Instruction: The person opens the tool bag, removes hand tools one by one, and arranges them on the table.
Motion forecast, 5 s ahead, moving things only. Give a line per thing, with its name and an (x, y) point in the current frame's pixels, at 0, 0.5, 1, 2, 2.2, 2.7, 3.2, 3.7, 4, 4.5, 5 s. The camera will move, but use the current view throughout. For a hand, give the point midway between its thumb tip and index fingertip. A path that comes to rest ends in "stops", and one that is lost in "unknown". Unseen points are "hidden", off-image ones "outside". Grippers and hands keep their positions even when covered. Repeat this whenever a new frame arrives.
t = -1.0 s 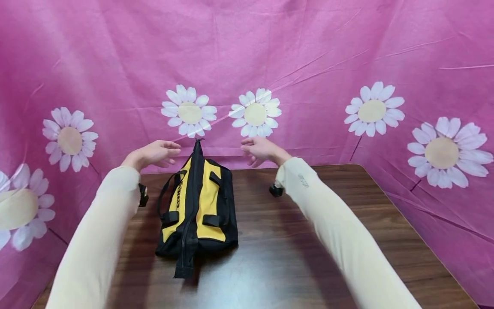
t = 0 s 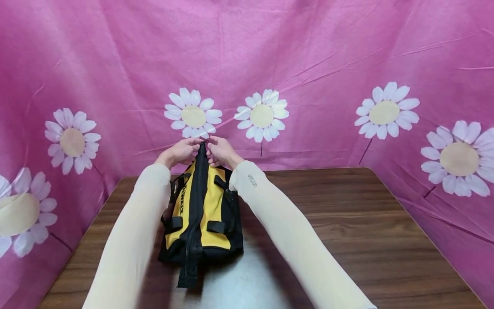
left hand: (204, 144) (205, 144) (206, 144) (204, 145) (204, 146) (202, 151) (202, 152) (200, 150) (199, 155) (196, 184) (197, 184)
right hand: (212, 140) (210, 141) (208, 147) (203, 157) (203, 162) (201, 161) (203, 170) (204, 194) (202, 201) (202, 203) (203, 205)

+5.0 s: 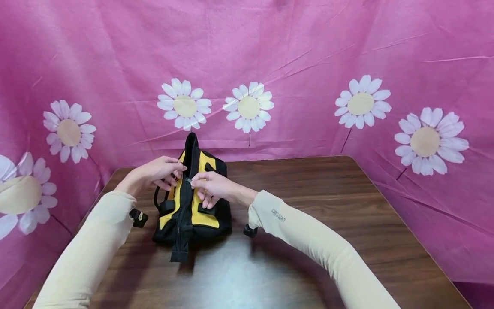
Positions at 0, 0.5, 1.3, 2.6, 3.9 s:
left hand: (187, 170) (172, 165) (166, 188) (152, 180) (159, 168)
right hand: (192, 188) (191, 219) (191, 226) (190, 242) (167, 155)

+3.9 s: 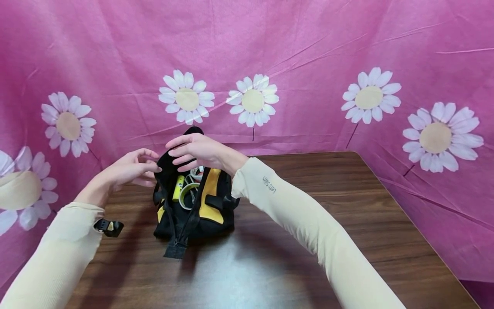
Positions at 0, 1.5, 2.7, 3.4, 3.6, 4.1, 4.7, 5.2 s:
left hand: (162, 164) (161, 169) (148, 174) (155, 172) (155, 173) (153, 173) (155, 175) (158, 175)
right hand: (170, 151) (170, 177) (215, 176) (206, 171) (203, 181) (205, 192) (207, 192) (201, 199)

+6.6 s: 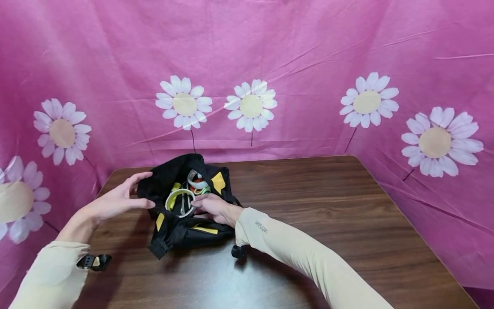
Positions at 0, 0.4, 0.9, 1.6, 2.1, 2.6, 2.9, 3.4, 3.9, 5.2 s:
white tape roll with yellow core: (180, 203) (180, 203) (178, 197) (226, 167) (263, 165) (256, 176) (252, 181) stops
right hand: (193, 204) (192, 204) (192, 194) (241, 166) (279, 165) (272, 176) (268, 180) (268, 181) (267, 180) (255, 166)

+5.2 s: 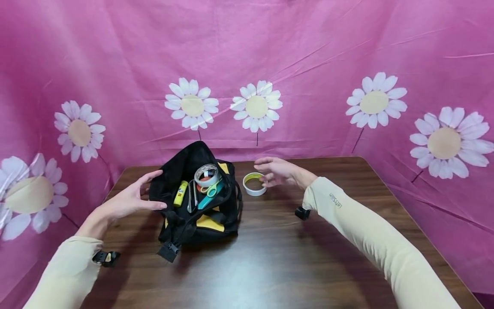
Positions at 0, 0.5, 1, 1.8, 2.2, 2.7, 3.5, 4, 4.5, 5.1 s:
silver and black utility knife: (192, 196) (192, 196) (192, 196) (192, 196) (192, 196) (192, 196) (189, 197) (185, 197) stops
right hand: (259, 165) (224, 149) (194, 159) (195, 184) (193, 190) (195, 188) (190, 192) (189, 194) unknown

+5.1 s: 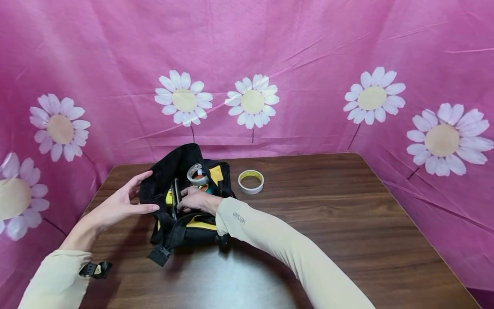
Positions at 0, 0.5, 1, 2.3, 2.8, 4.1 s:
silver and black utility knife: (175, 197) (176, 193) (176, 196) (207, 183) (240, 171) (277, 177)
right hand: (178, 207) (180, 207) (179, 201) (211, 186) (244, 174) (285, 180)

